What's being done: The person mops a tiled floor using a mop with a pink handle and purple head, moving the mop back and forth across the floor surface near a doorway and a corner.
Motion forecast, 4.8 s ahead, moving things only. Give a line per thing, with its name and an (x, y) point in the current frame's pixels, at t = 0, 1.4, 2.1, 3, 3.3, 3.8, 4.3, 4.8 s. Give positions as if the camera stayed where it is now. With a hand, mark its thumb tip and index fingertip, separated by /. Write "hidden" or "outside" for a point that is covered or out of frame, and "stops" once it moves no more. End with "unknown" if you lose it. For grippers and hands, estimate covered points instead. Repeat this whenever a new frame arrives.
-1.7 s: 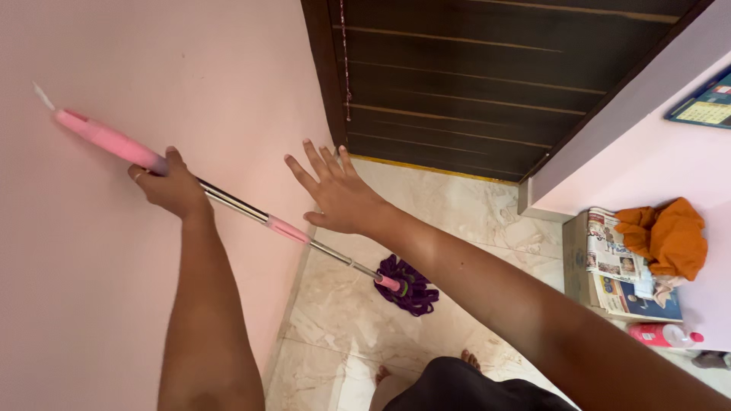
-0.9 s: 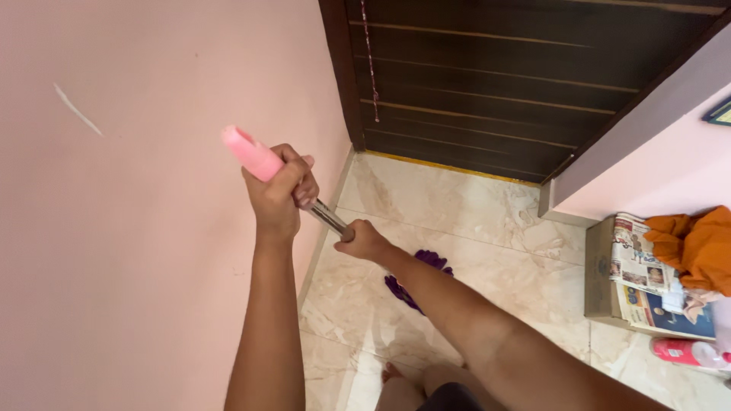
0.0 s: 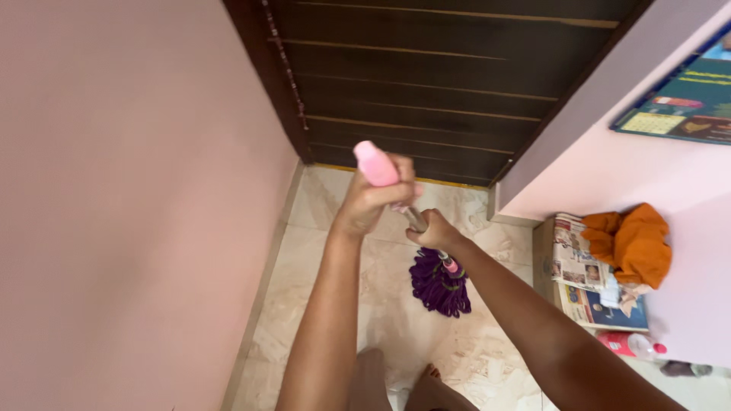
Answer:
mop with pink handle and purple head: (419, 224) (307, 193) (426, 201) (242, 177) (254, 190) (355, 192) (454, 210) (487, 231)
left hand: (412, 188)/(394, 195) (198, 160)/(197, 163) (398, 190)/(385, 194) (116, 164)/(122, 179) (117, 172)/(118, 188) (301, 147)/(290, 158) (456, 172)/(446, 181) (520, 167)/(500, 181)
right hand: (408, 235)/(419, 236) (316, 212)/(314, 208) (431, 215)/(429, 212) (253, 196)/(251, 188) (263, 210)/(264, 200) (354, 204)/(357, 192) (439, 220)/(446, 207) (464, 236)/(473, 231)

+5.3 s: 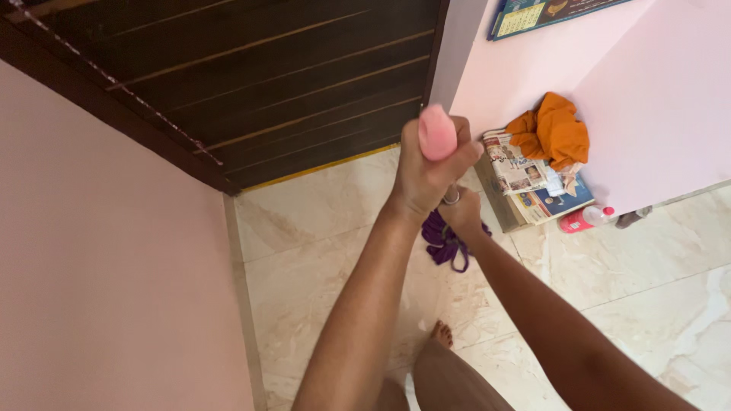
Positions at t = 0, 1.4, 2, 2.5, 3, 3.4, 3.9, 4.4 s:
mop with pink handle and purple head: (450, 195) (500, 244) (304, 202) (201, 251) (345, 207) (295, 197) (157, 261) (209, 259)
left hand: (478, 147)/(457, 166) (529, 203)/(506, 204) (220, 198)/(217, 203) (36, 304)/(46, 306) (303, 239)/(295, 239) (257, 240)/(242, 245) (78, 323)/(62, 334) (50, 321)/(62, 324)
right hand: (433, 196)/(441, 195) (482, 242)/(494, 243) (313, 201)/(315, 197) (223, 254)/(222, 250) (362, 209)/(362, 206) (313, 202)/(312, 197) (184, 266)/(183, 262) (237, 265)/(234, 257)

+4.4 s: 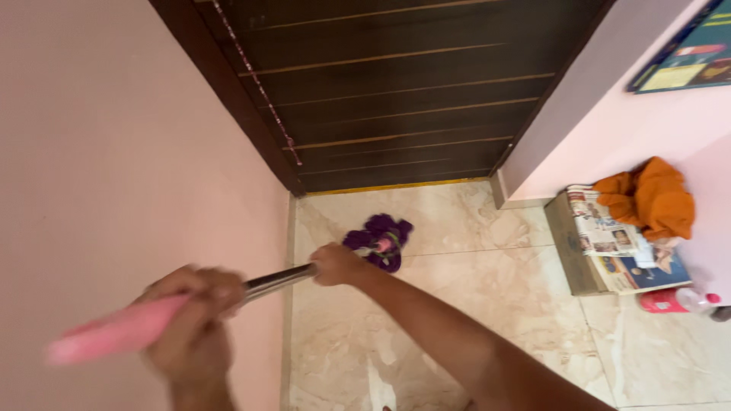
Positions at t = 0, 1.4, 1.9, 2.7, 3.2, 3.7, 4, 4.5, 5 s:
mop with pink handle and purple head: (312, 269) (269, 217) (265, 226) (450, 264) (566, 275) (592, 347) (488, 298) (325, 211) (276, 182)
left hand: (205, 307)/(214, 312) (243, 197)/(224, 215) (257, 225)/(246, 235) (421, 262)/(415, 260) (624, 280)/(606, 289) (676, 371)/(645, 371) (543, 335)/(511, 341) (331, 191)/(319, 208) (263, 125)/(247, 147)
right hand: (318, 277)/(316, 269) (275, 234)/(277, 228) (263, 240)/(267, 235) (438, 272)/(435, 262) (526, 271)/(531, 267) (550, 323)/(555, 319) (455, 288)/(456, 287) (306, 219)/(302, 214) (265, 188)/(270, 183)

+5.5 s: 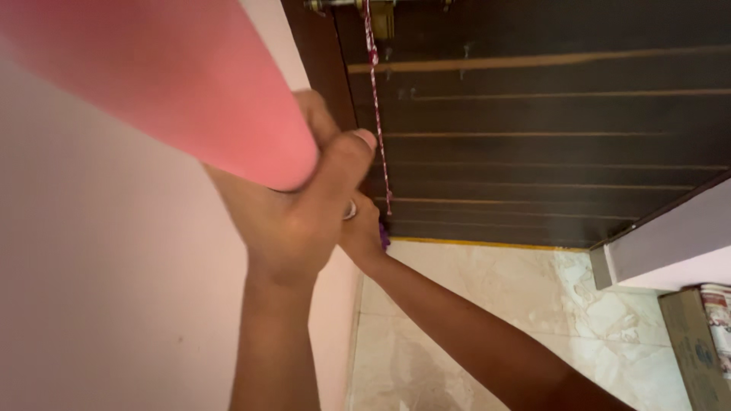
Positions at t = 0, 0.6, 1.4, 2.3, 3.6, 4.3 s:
mop with pink handle and purple head: (347, 209) (339, 230) (359, 379) (351, 293) outside outside
left hand: (351, 153)/(324, 194) (315, 174)/(293, 210) (373, 370)/(349, 399) (356, 301)/(334, 329) outside outside
right hand: (320, 213)/(330, 199) (332, 231)/(335, 223) (338, 323)/(342, 315) (316, 278)/(317, 246) outside outside

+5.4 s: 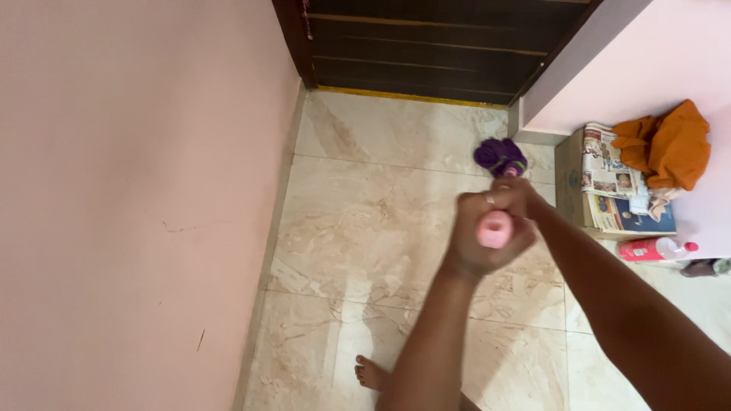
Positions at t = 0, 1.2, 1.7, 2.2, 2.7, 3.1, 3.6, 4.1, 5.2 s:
mop with pink handle and purple head: (503, 200) (303, 205) (409, 200) (493, 169) (537, 115) (579, 120) (480, 105) (329, 110) (554, 149)
left hand: (524, 230)/(509, 238) (178, 294)/(186, 312) (380, 245)/(372, 260) (557, 165)/(542, 172) outside outside outside outside (704, 85)/(694, 76)
right hand: (493, 200)/(490, 193) (307, 207)/(300, 204) (409, 202)/(404, 201) (473, 175)/(474, 166) (504, 124)/(512, 120) (529, 131)/(536, 129) (443, 111)/(449, 111) (326, 120)/(331, 119) (507, 140)/(516, 132)

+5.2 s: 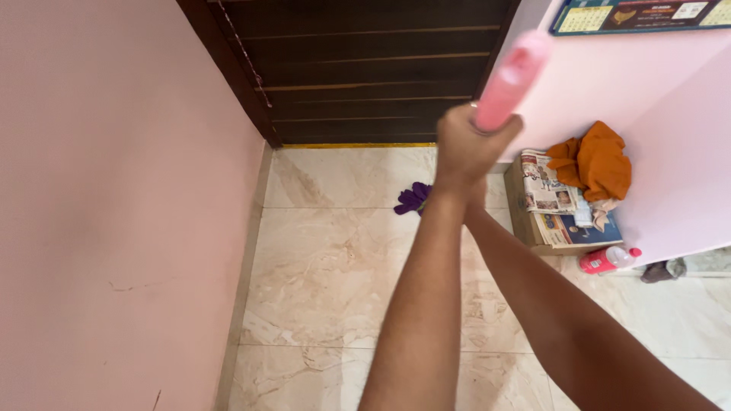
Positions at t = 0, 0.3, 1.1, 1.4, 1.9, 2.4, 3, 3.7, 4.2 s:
mop with pink handle and purple head: (459, 180) (404, 183) (287, 218) (367, 211) (450, 204) (476, 200) (527, 199) (408, 231) (277, 241)
left hand: (521, 119)/(518, 112) (408, 132)/(397, 152) (184, 188)/(177, 207) (315, 193)/(313, 202) (451, 192)/(436, 200) (487, 179)/(481, 177) (596, 180)/(584, 181) (405, 216)/(390, 229) (192, 248)/(186, 268)
right hand: (434, 176)/(442, 168) (394, 187)/(403, 183) (303, 226)/(298, 216) (376, 221)/(375, 212) (443, 209)/(446, 202) (462, 200)/(470, 195) (522, 187)/(521, 174) (408, 228)/(414, 223) (295, 234)/(291, 231)

